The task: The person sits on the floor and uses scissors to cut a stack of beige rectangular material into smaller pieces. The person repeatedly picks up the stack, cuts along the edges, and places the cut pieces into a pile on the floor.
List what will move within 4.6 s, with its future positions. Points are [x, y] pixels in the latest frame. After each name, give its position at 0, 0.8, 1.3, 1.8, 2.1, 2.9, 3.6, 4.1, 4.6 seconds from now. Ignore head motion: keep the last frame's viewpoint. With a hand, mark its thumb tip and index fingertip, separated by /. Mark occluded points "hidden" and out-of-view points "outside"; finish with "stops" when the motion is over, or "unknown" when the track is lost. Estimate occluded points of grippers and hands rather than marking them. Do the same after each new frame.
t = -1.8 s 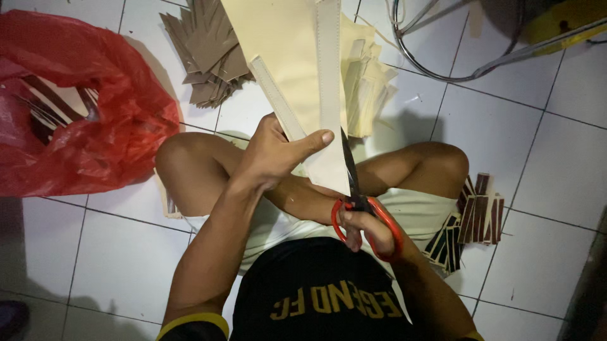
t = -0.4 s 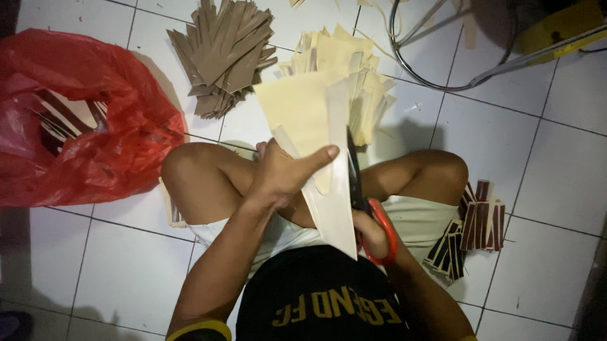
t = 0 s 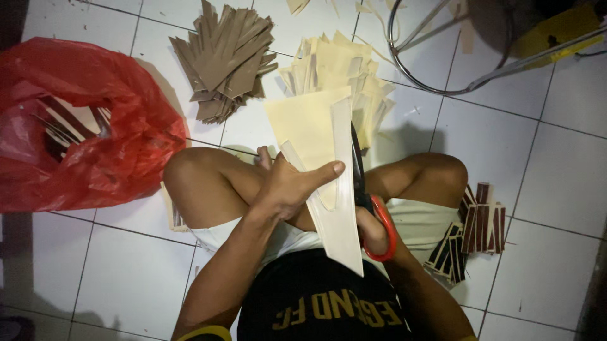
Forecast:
red-handled scissors: [363, 201] [407, 177] [369, 191] [358, 192] [359, 201] [353, 215] [354, 207] [357, 209] [357, 217]
beige V-shaped material piece: [324, 175] [316, 213] [285, 113] [284, 117] [293, 102] [328, 106] [335, 129] [331, 138] [337, 142]
left hand: [339, 167]/[339, 153] [313, 183]/[327, 170] [324, 144]/[325, 131] [332, 146]/[334, 140] [323, 141]/[310, 120] [316, 137]/[315, 113] [324, 148]/[326, 124] [320, 140]/[321, 122] [312, 137]/[311, 122]
right hand: [353, 208]/[338, 210] [387, 184]/[374, 186] [353, 192]/[348, 207] [342, 198]/[342, 198] [344, 208]/[348, 223] [345, 228]/[349, 242] [344, 219]/[340, 231] [343, 215]/[338, 229] [342, 222]/[346, 244]

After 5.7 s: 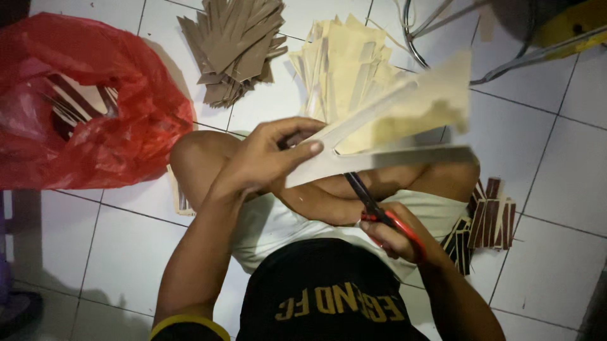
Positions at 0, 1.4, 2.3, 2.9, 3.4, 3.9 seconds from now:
red-handled scissors: [376, 211] [376, 212] [374, 208] [376, 189] [383, 186] [354, 191]
beige V-shaped material piece: [365, 133] [355, 133] [354, 183] [303, 199] [300, 180] [300, 65]
left hand: [318, 150]/[324, 133] [338, 145]/[337, 107] [336, 126]/[331, 97] [335, 148]/[340, 144] [316, 126]/[320, 121] [318, 122]/[315, 112]
right hand: [367, 227]/[382, 242] [354, 212]/[355, 226] [349, 203]/[344, 215] [359, 205]/[360, 207] [374, 196]/[380, 207] [346, 204]/[342, 208]

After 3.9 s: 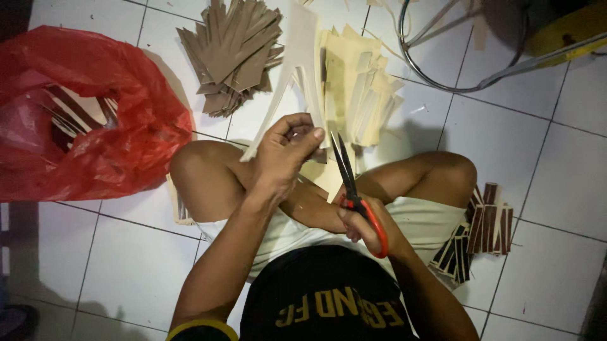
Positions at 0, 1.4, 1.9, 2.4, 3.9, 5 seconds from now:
red-handled scissors: [354, 199] [361, 208] [362, 206] [367, 198] [390, 209] [383, 208]
beige V-shaped material piece: [299, 76] [307, 124] [320, 137] [330, 154] [226, 74] [221, 47]
beige V-shaped material piece: [330, 128] outside hidden hidden hidden hidden
left hand: [317, 132]/[314, 121] [251, 101]/[301, 100] [331, 141]/[329, 125] [343, 159]/[338, 124] [219, 91]/[206, 69] [346, 125]/[312, 99]
right hand: [346, 212]/[342, 215] [353, 226]/[356, 238] [353, 220]/[349, 224] [354, 207]/[354, 228] [375, 208]/[375, 222] [367, 208]/[365, 211]

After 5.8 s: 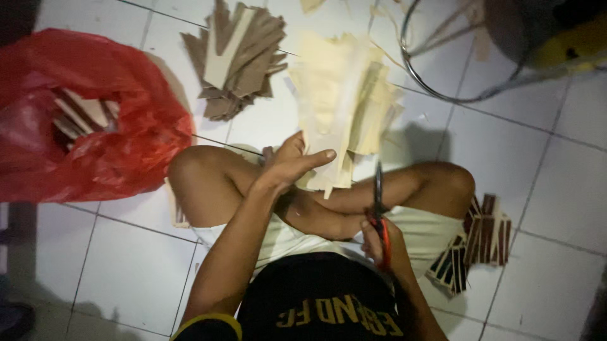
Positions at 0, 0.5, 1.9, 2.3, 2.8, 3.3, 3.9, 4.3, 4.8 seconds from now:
red-handled scissors: [378, 216] [364, 215] [368, 212] [366, 210] [364, 206] [368, 198] [369, 221] [371, 226] [371, 242]
beige V-shaped material piece: hidden [319, 92] [329, 127] [326, 143] [328, 156] [329, 178] [319, 144] [320, 145] [332, 154]
left hand: [342, 150]/[339, 135] [343, 147]/[344, 132] [349, 154]/[346, 142] [342, 149]/[336, 140] [342, 149]/[342, 139] [348, 173]/[345, 164] [333, 158]/[331, 139] [335, 160]/[333, 142] [335, 161]/[332, 149]
right hand: [363, 219]/[364, 227] [355, 234]/[352, 240] [358, 218]/[350, 238] [352, 219]/[346, 239] [354, 212]/[345, 233] [354, 204]/[350, 224] [347, 225]/[341, 227] [350, 230]/[349, 235] [353, 222]/[350, 235]

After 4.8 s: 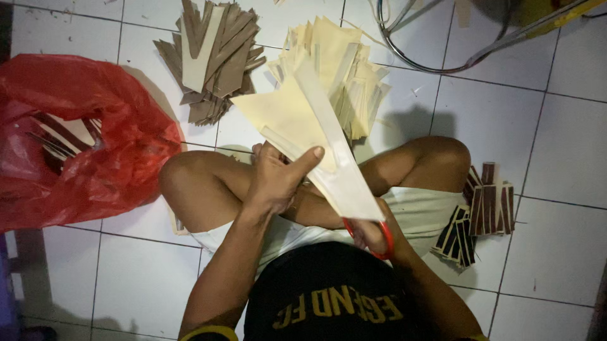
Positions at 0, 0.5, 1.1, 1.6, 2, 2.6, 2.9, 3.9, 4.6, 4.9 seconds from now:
red-handled scissors: [370, 225] [373, 192] [417, 183] [453, 141] [342, 197] [349, 186] [346, 195] [349, 191] [354, 202] [349, 199]
beige V-shaped material piece: [318, 142] [296, 151] [321, 155] [341, 130] [268, 98] [268, 104] [294, 69] [332, 105] [324, 139] [336, 128]
left hand: [321, 149]/[317, 138] [301, 161]/[308, 142] [285, 145]/[276, 123] [300, 156]/[303, 141] [308, 135]/[299, 115] [320, 134]/[307, 119] [310, 131]/[299, 105] [324, 147]/[323, 115] [307, 133]/[304, 109] [306, 131]/[307, 119]
right hand: [349, 208]/[349, 221] [361, 196]/[360, 216] [368, 191]/[368, 178] [435, 144]/[420, 143] [335, 209]/[330, 206] [337, 194]/[335, 197] [339, 207]/[342, 217] [336, 203]/[340, 219] [344, 213]/[349, 229] [340, 210]/[345, 224]

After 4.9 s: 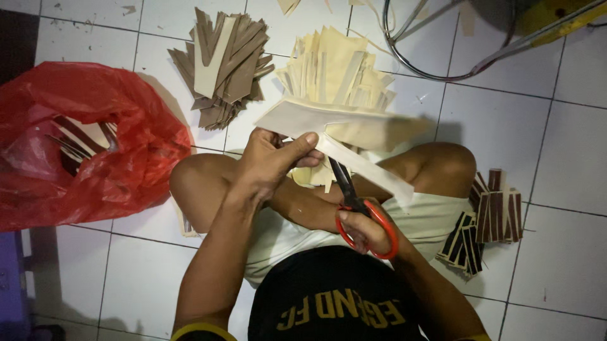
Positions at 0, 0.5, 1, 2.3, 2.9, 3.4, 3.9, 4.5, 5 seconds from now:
red-handled scissors: [354, 203] [357, 202] [361, 201] [364, 210] [371, 204] [375, 201] [361, 197] [376, 192] [394, 183]
beige V-shaped material piece: [341, 133] [346, 129] [356, 128] [351, 118] [357, 144] [355, 182] [355, 200] [317, 209] [302, 114]
left hand: [312, 135]/[313, 124] [315, 138]/[317, 132] [315, 142]/[304, 121] [323, 142]/[324, 124] [339, 158]/[333, 118] [339, 159]/[331, 115] [335, 146]/[330, 131] [338, 164]/[341, 164] [276, 100]/[274, 92]
right hand: [345, 213]/[350, 228] [350, 217]/[356, 227] [349, 210]/[356, 222] [357, 223]/[361, 234] [360, 208]/[354, 224] [355, 202]/[340, 208] [351, 207]/[341, 210] [372, 212]/[371, 203] [379, 191]/[384, 202]

